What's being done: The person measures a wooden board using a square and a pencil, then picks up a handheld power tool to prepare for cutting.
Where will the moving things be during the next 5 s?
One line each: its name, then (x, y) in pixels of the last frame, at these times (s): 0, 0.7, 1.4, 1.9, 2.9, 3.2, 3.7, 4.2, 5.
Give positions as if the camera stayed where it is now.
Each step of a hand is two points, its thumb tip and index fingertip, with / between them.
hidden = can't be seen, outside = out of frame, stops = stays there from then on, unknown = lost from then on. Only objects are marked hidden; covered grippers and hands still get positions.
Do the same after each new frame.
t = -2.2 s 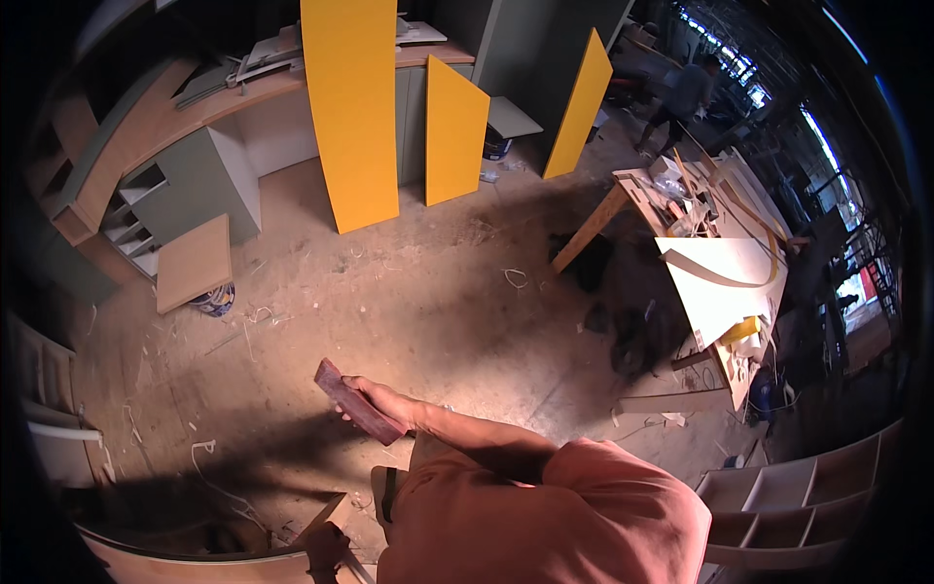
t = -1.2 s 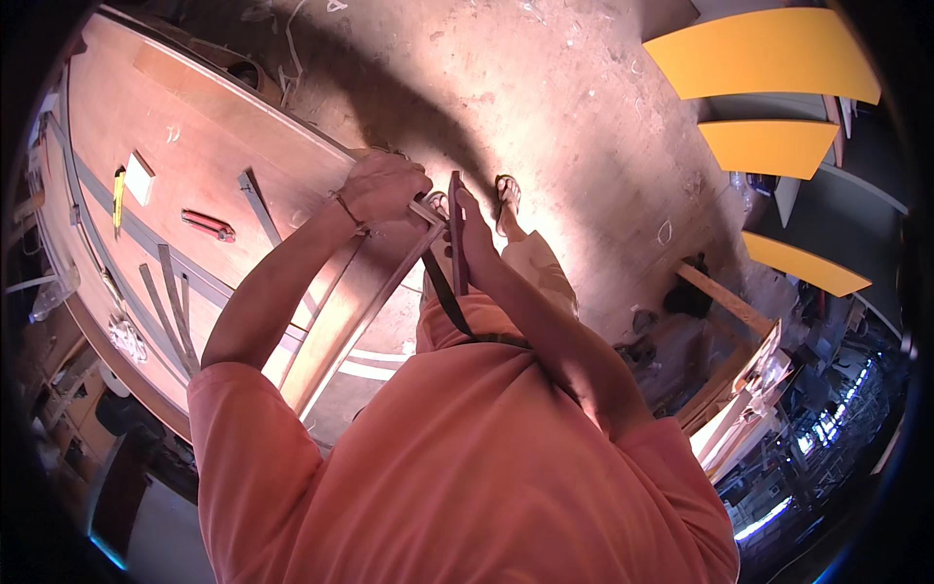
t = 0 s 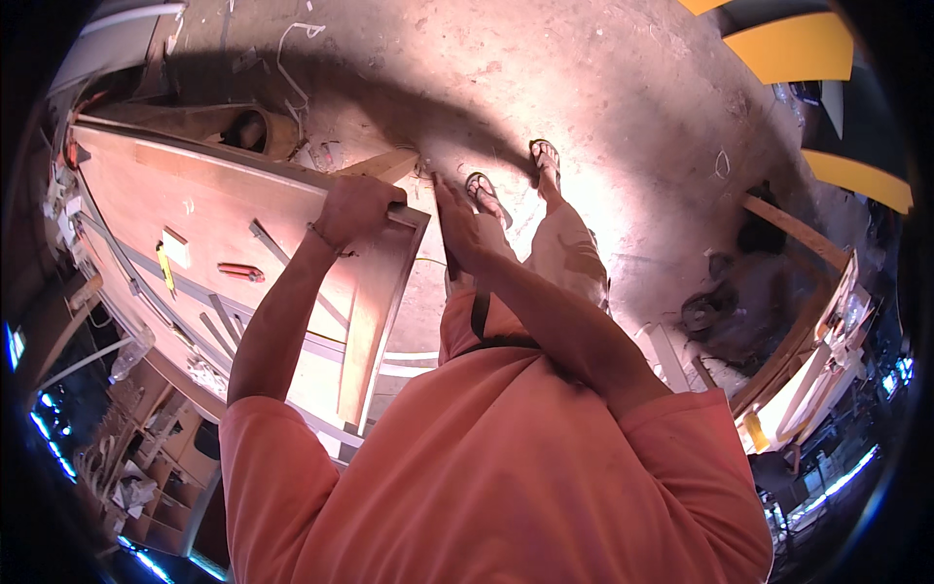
wooden sanding block: (445, 229) (490, 219) (456, 234) (461, 239) (550, 208) (488, 217) (458, 237) (456, 231) (534, 163)
left hand: (404, 227)/(397, 204) (424, 204)/(418, 201) (406, 217)/(396, 196) (408, 213)/(393, 203) (439, 208)/(435, 208) (411, 204)/(421, 188) (392, 204)/(388, 189) (392, 207)/(390, 187) (438, 240)/(421, 209)
right hand: (444, 187)/(444, 176) (499, 180)/(482, 195) (447, 195)/(442, 214) (452, 199)/(447, 218) (560, 170)/(542, 182) (480, 176)/(472, 193) (451, 195)/(444, 216) (447, 192)/(442, 202) (540, 124)/(526, 143)

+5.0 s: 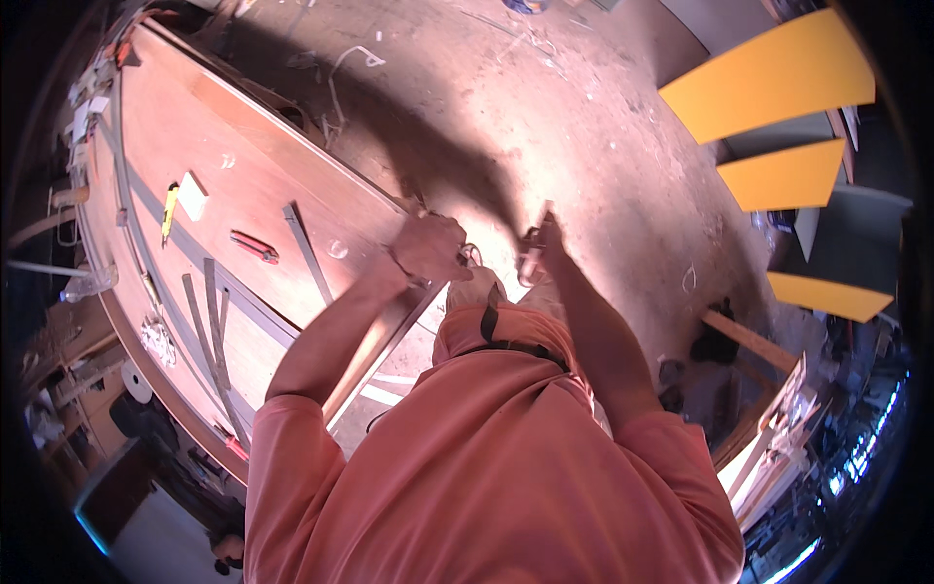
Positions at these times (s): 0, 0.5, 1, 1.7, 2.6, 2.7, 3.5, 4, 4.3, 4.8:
wooden sanding block: (536, 244) (645, 276) (640, 175) hidden (322, 108) (403, 170) (450, 223) (455, 227) (467, 222) (470, 221)
left hand: (461, 278)/(450, 250) (454, 266)/(447, 253) (449, 289)/(450, 270) (511, 272)/(508, 278) (320, 123)/(341, 170) (382, 163)/(412, 199) (465, 248)/(470, 266) (468, 254)/(473, 270) (471, 247)/(475, 260) (474, 250)/(475, 268)
right hand: (550, 212)/(534, 225) (652, 251)/(643, 261) (640, 139)/(637, 153) (550, 62)/(556, 76) (298, 143)/(285, 164) (398, 142)/(386, 185) (433, 232)/(434, 295) (436, 232)/(441, 292) (441, 231)/(445, 292) (443, 232)/(446, 292)

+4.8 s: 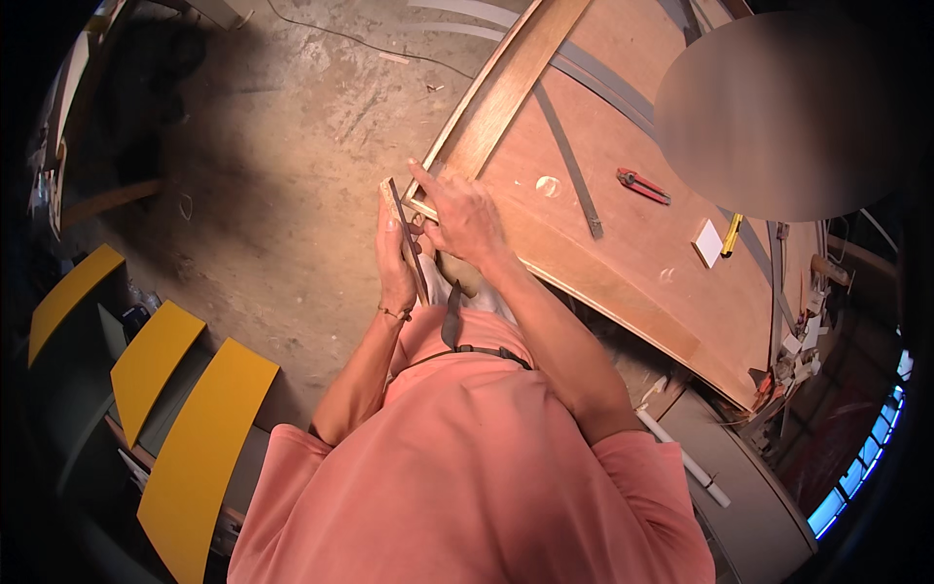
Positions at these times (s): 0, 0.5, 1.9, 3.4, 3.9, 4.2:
wooden sanding block: (404, 239) (406, 232) (671, 208) (666, 215) stops
left hand: (392, 217)/(389, 188) (395, 209)/(388, 182) (392, 192)/(385, 182) (535, 221)/(527, 224) (507, 226)/(509, 236) (513, 237)/(513, 249)
right hand: (431, 222)/(416, 160) (432, 220)/(416, 159) (667, 270)/(690, 269) (545, 371)/(551, 367) (561, 369)/(564, 365) (618, 357)/(613, 350)

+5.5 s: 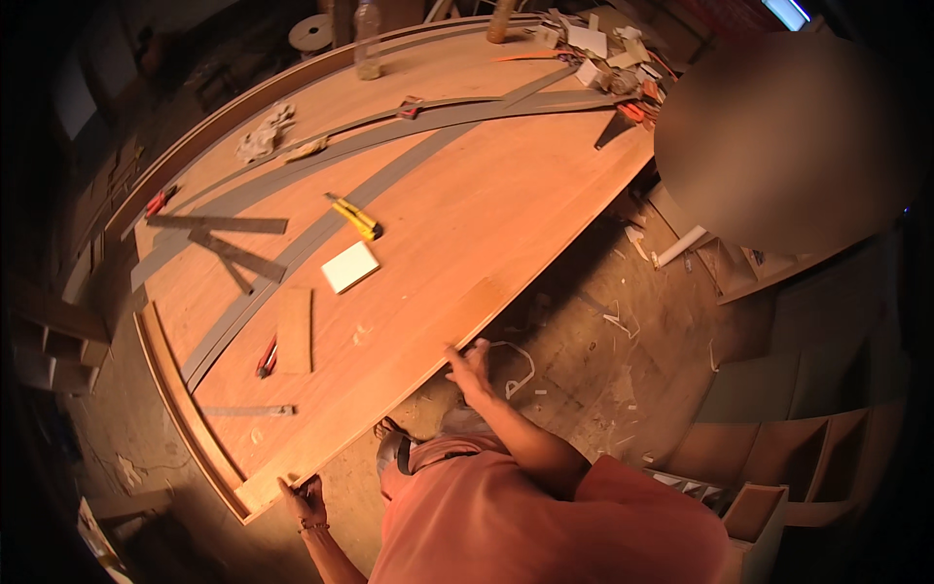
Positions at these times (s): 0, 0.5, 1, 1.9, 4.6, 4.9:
left hand: (277, 476)/(295, 478) (308, 448)/(323, 447) (351, 445)/(352, 439) (359, 581)/(367, 581) outside (184, 554)/(173, 545)
right hand: (446, 345)/(471, 339) (539, 386)/(546, 383) (487, 392)/(489, 389) (346, 474)/(354, 470) (307, 558)/(308, 556) (284, 583)/(292, 569)

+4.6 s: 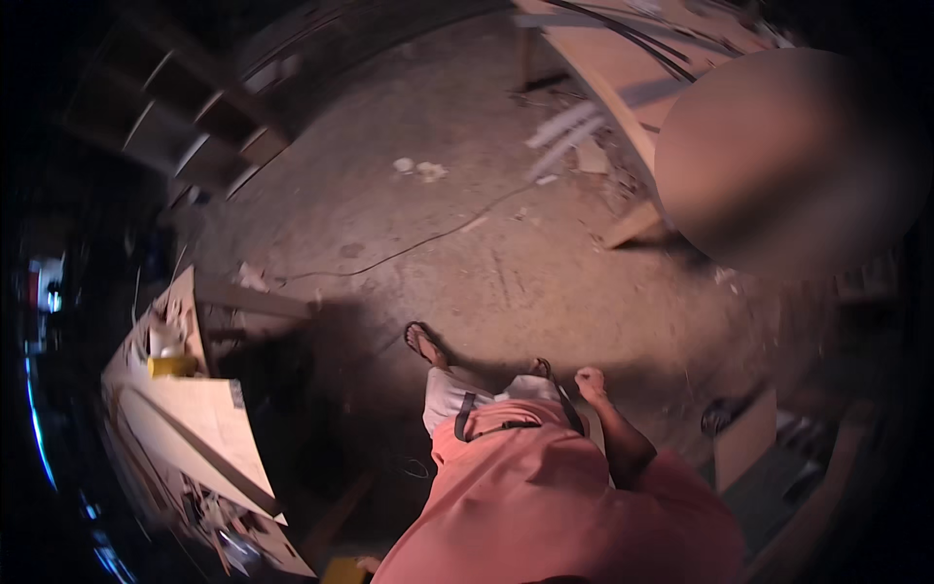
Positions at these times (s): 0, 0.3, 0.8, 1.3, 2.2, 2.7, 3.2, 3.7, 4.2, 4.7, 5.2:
metal try square: hidden (587, 394) (746, 326) (763, 289) (796, 298) (839, 297) (841, 250) (832, 193) (822, 189) stops
left hand: (353, 528)/(345, 529) (447, 326)/(431, 309) (765, 295)/(759, 288) (783, 263)/(770, 248) (617, 207)/(607, 205) (758, 185)/(757, 167) (817, 195)/(814, 189) (835, 187)/(834, 178) (828, 200)/(822, 184) stops
right hand: (575, 375)/(574, 374) (592, 386)/(611, 365) (737, 363)/(749, 348) (750, 349)/(750, 343) (779, 310)/(779, 309) (838, 310)/(833, 308) (851, 280)/(847, 276) (833, 211)/(830, 211) (827, 201)/(825, 203) stops

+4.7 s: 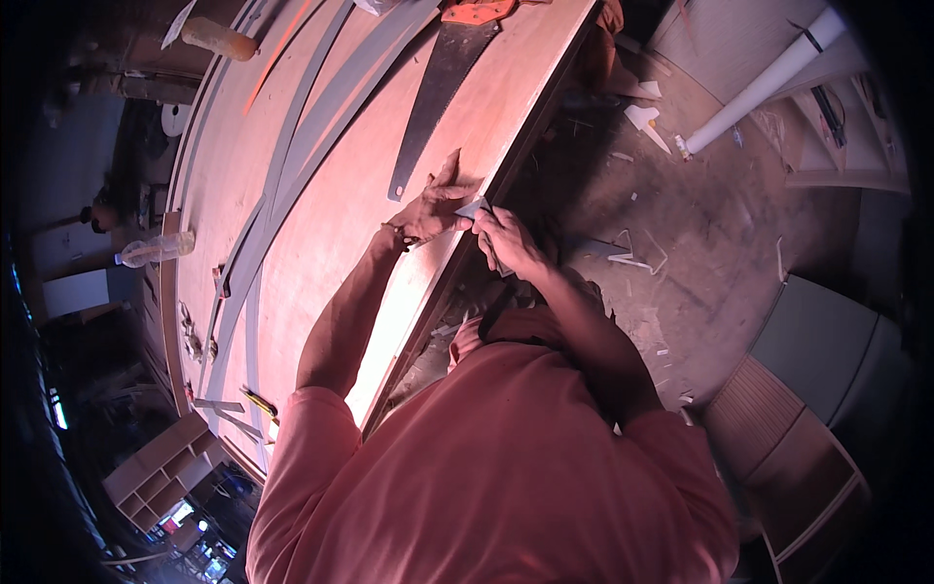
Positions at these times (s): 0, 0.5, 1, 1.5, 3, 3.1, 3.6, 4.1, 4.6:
metal try square: (435, 231) (449, 213) (443, 213) (455, 196) (480, 156) (477, 159) (478, 157) (482, 138) (501, 120)
left hand: (472, 230)/(479, 184) (485, 227)/(493, 148) (475, 211)/(485, 150) (479, 201)/(495, 134) (487, 166)/(521, 86) (487, 165)/(521, 91) (483, 161)/(516, 82) (491, 151)/(528, 82) (505, 134)/(545, 57)
right hand: (478, 210)/(476, 230) (497, 202)/(491, 221) (485, 185)/(485, 207) (503, 179)/(497, 198) (526, 138)/(518, 158) (522, 137)/(517, 158) (516, 125)/(514, 145) (525, 112)/(524, 133) (548, 113)/(542, 131)

